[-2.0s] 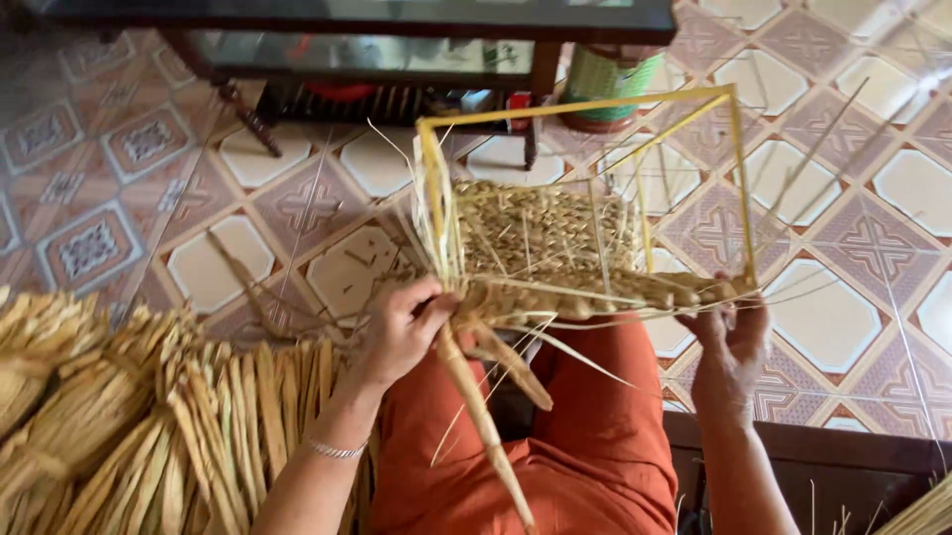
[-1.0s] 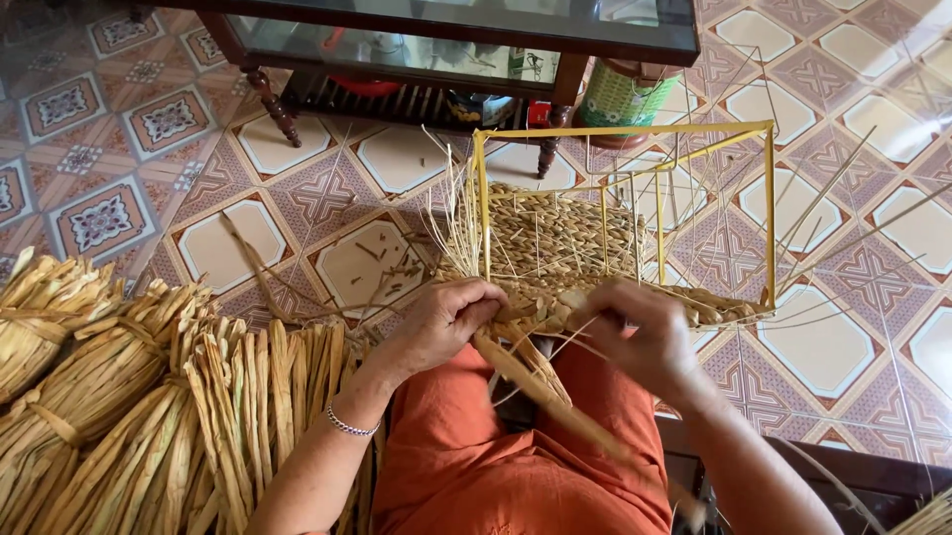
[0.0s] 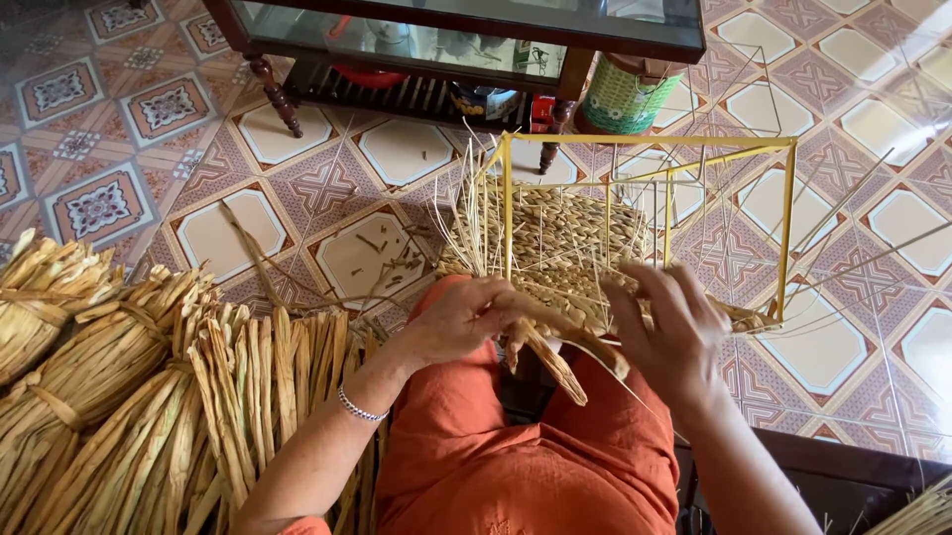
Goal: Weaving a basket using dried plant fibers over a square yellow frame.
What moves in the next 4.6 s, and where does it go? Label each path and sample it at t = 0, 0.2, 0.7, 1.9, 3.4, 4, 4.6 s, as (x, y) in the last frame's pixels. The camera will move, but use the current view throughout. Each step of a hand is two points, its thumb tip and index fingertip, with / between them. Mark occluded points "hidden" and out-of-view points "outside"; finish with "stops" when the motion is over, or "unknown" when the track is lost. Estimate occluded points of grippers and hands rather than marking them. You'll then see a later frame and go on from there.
left hand: (522, 317)/(520, 326) (525, 317)/(518, 326) (515, 323)/(523, 318) (556, 335)/(552, 320) (556, 318)/(545, 315) (564, 318)/(548, 309) (556, 325)/(568, 306)
right hand: (607, 281)/(625, 270) (542, 406)/(551, 398) (549, 364)/(563, 345) (583, 333)/(593, 321) (533, 352)/(499, 360) (576, 328)/(589, 318) (600, 344)/(608, 314)

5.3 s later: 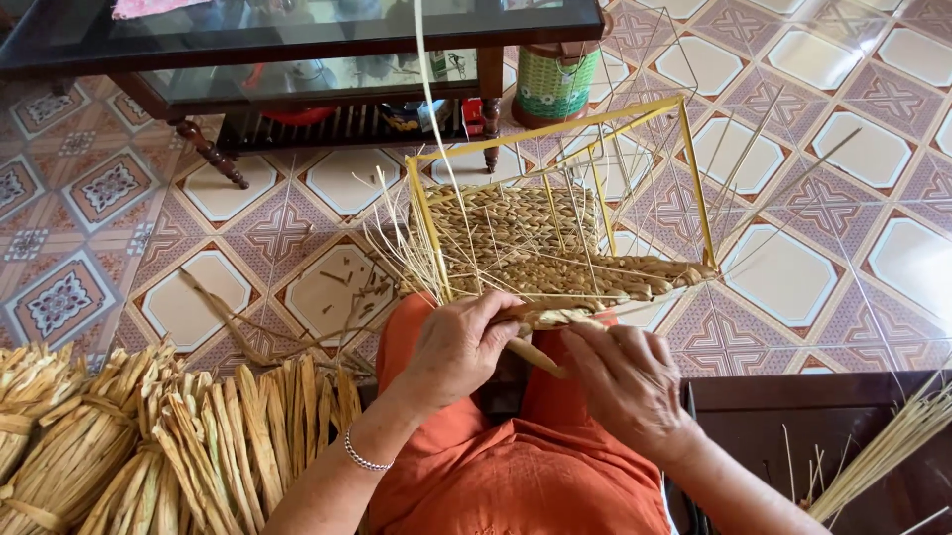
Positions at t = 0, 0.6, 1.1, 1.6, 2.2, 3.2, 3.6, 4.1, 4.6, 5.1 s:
woven basket on yellow frame: (543, 230) (542, 224) (548, 230) (542, 231) (542, 232) (535, 279) (526, 270) (527, 268) stops
left hand: (520, 328)/(520, 310) (518, 325)/(513, 310) (523, 325)/(512, 320) (521, 329)/(518, 320) (510, 338)/(505, 325) (455, 353)/(444, 361) (464, 342)/(457, 336) (469, 333)/(463, 320) (504, 359)/(506, 346) (520, 347)/(514, 348)
right hand: (566, 369)/(566, 347) (576, 332)/(565, 329) (531, 361)/(531, 350) (531, 316)/(541, 262) (569, 328)/(562, 307) (486, 422)/(485, 408) (506, 358)/(513, 349) (510, 349)/(509, 337) (519, 357)/(518, 343) (541, 350)/(544, 313)

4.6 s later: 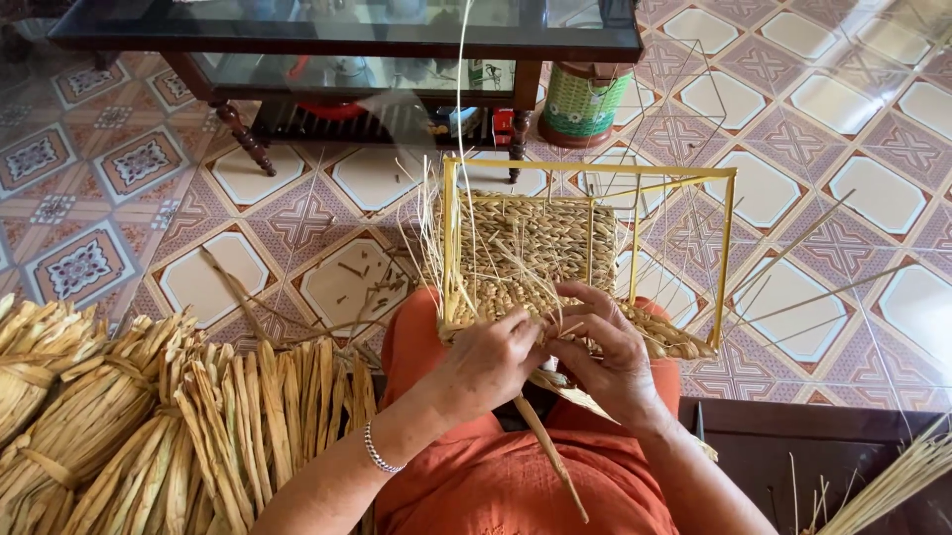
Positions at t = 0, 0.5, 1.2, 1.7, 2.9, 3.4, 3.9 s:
left hand: (534, 349)/(537, 336) (553, 338)/(547, 338) (555, 331)/(549, 332) (553, 324)/(548, 324) (547, 334)/(547, 331) (539, 321)/(515, 332) (518, 291)/(518, 311)
right hand: (551, 347)/(553, 333) (574, 342)/(579, 306) (618, 278)/(615, 264) (620, 387)/(613, 398) (588, 312)/(586, 304) (602, 349)/(608, 342) (569, 337)/(581, 333)

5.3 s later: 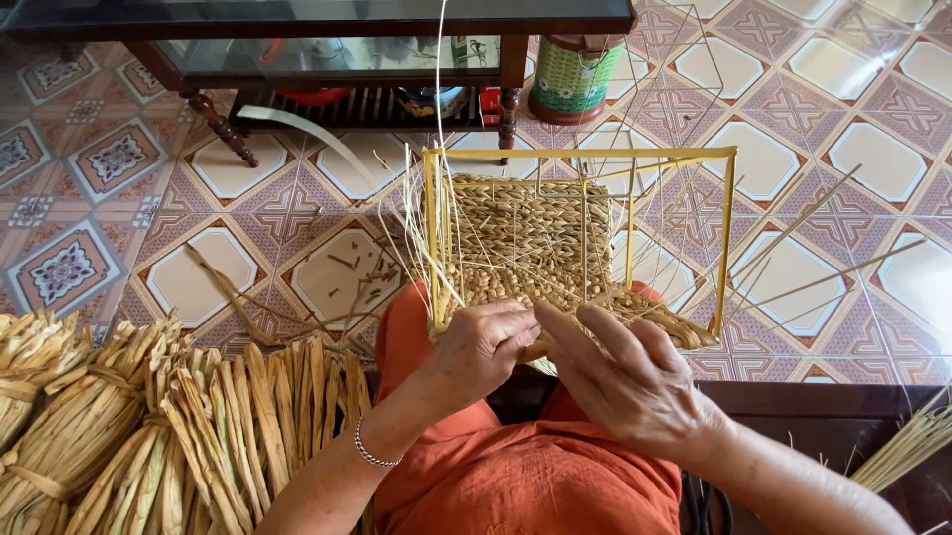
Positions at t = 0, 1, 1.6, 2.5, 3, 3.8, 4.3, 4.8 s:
left hand: (539, 326)/(546, 316) (544, 358)/(570, 337) (534, 348)/(541, 329) (542, 346)/(547, 336) (526, 351)/(516, 351) (531, 310)/(528, 298) (534, 326)/(536, 305) (535, 320)/(537, 325)
right hand: (568, 369)/(559, 338) (567, 319)/(573, 339) (579, 309)/(568, 319) (569, 316)/(569, 315) (573, 308)/(584, 313) (534, 372)/(548, 338) (512, 326)/(545, 267) (528, 321)/(527, 306)

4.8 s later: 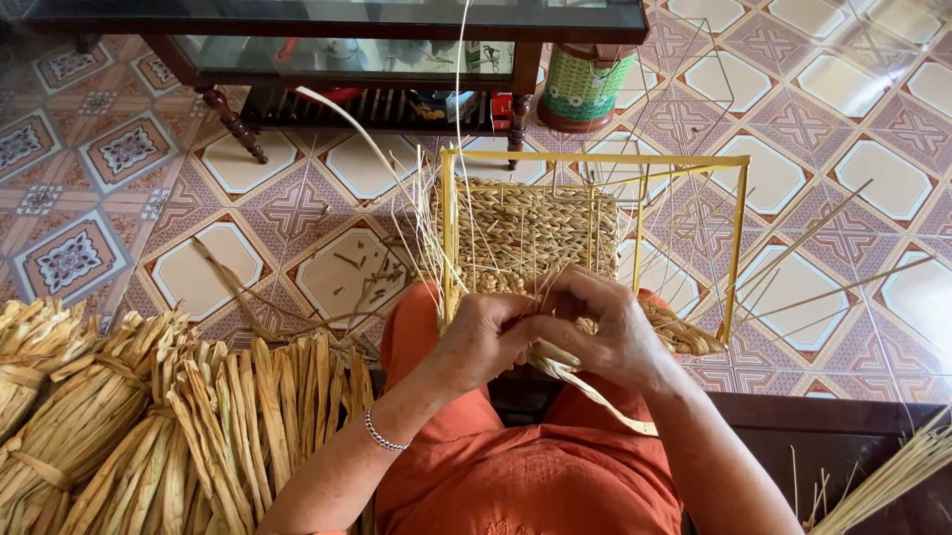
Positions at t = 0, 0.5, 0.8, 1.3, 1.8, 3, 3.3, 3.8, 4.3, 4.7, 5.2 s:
left hand: (543, 322)/(545, 327) (544, 342)/(547, 333) (544, 346)/(530, 342) (539, 328)/(522, 328) (536, 323)/(544, 303) (453, 368)/(407, 364) (553, 351)/(565, 316) (562, 338)/(563, 308) (564, 346)/(565, 305) (568, 342)/(561, 311) (565, 341)/(552, 343)
right hand: (538, 322)/(537, 307) (554, 305)/(549, 305) (554, 315)/(561, 294) (550, 369)/(557, 349) (577, 336)/(588, 329) (577, 329)/(590, 326) (581, 332)/(591, 330) (591, 329)/(594, 312) (572, 340)/(592, 321) (573, 328)/(570, 335) (578, 326)/(597, 330)

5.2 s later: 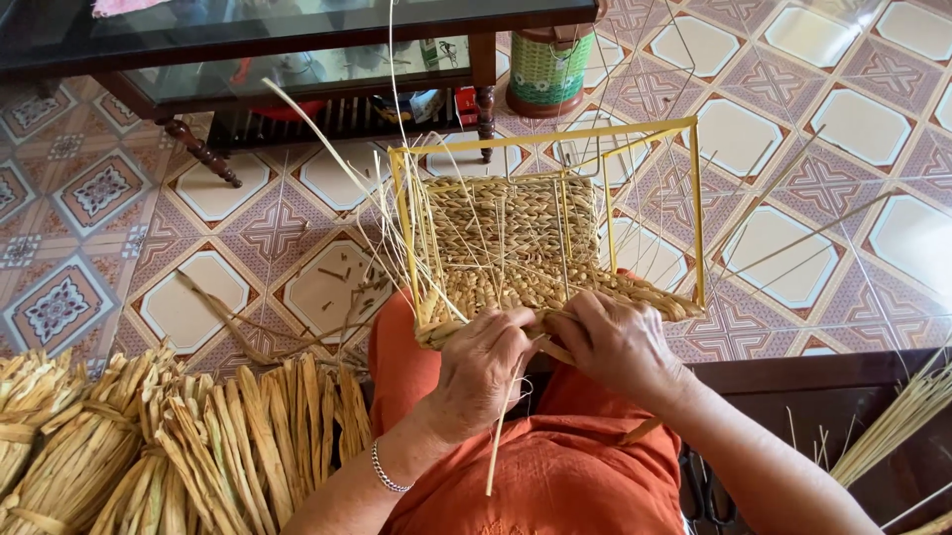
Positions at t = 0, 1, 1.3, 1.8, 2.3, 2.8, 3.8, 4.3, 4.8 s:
woven basket on yellow frame: (535, 238) (531, 246) (524, 240) (532, 248) (525, 246) (513, 248) (546, 263) (528, 257) (510, 262)
black scissors: (699, 483) (699, 483) (699, 483) (699, 483) (699, 483) (699, 483) (716, 466) (758, 420) (805, 345)
left hand: (537, 339)/(523, 343) (537, 309)/(521, 273) (553, 332)/(550, 315) (541, 323)/(548, 314) (554, 354)/(546, 310) (526, 347)/(548, 320) (562, 371)/(574, 338) (398, 204)/(379, 188) (386, 78)/(384, 100)
right hand: (553, 322)/(572, 323) (567, 329)/(581, 318) (559, 312)/(573, 296) (572, 302)/(561, 279) (582, 315)/(582, 303) (593, 346)/(599, 337) (705, 507)/(725, 486) (755, 438)/(748, 425) (761, 361)/(796, 271)

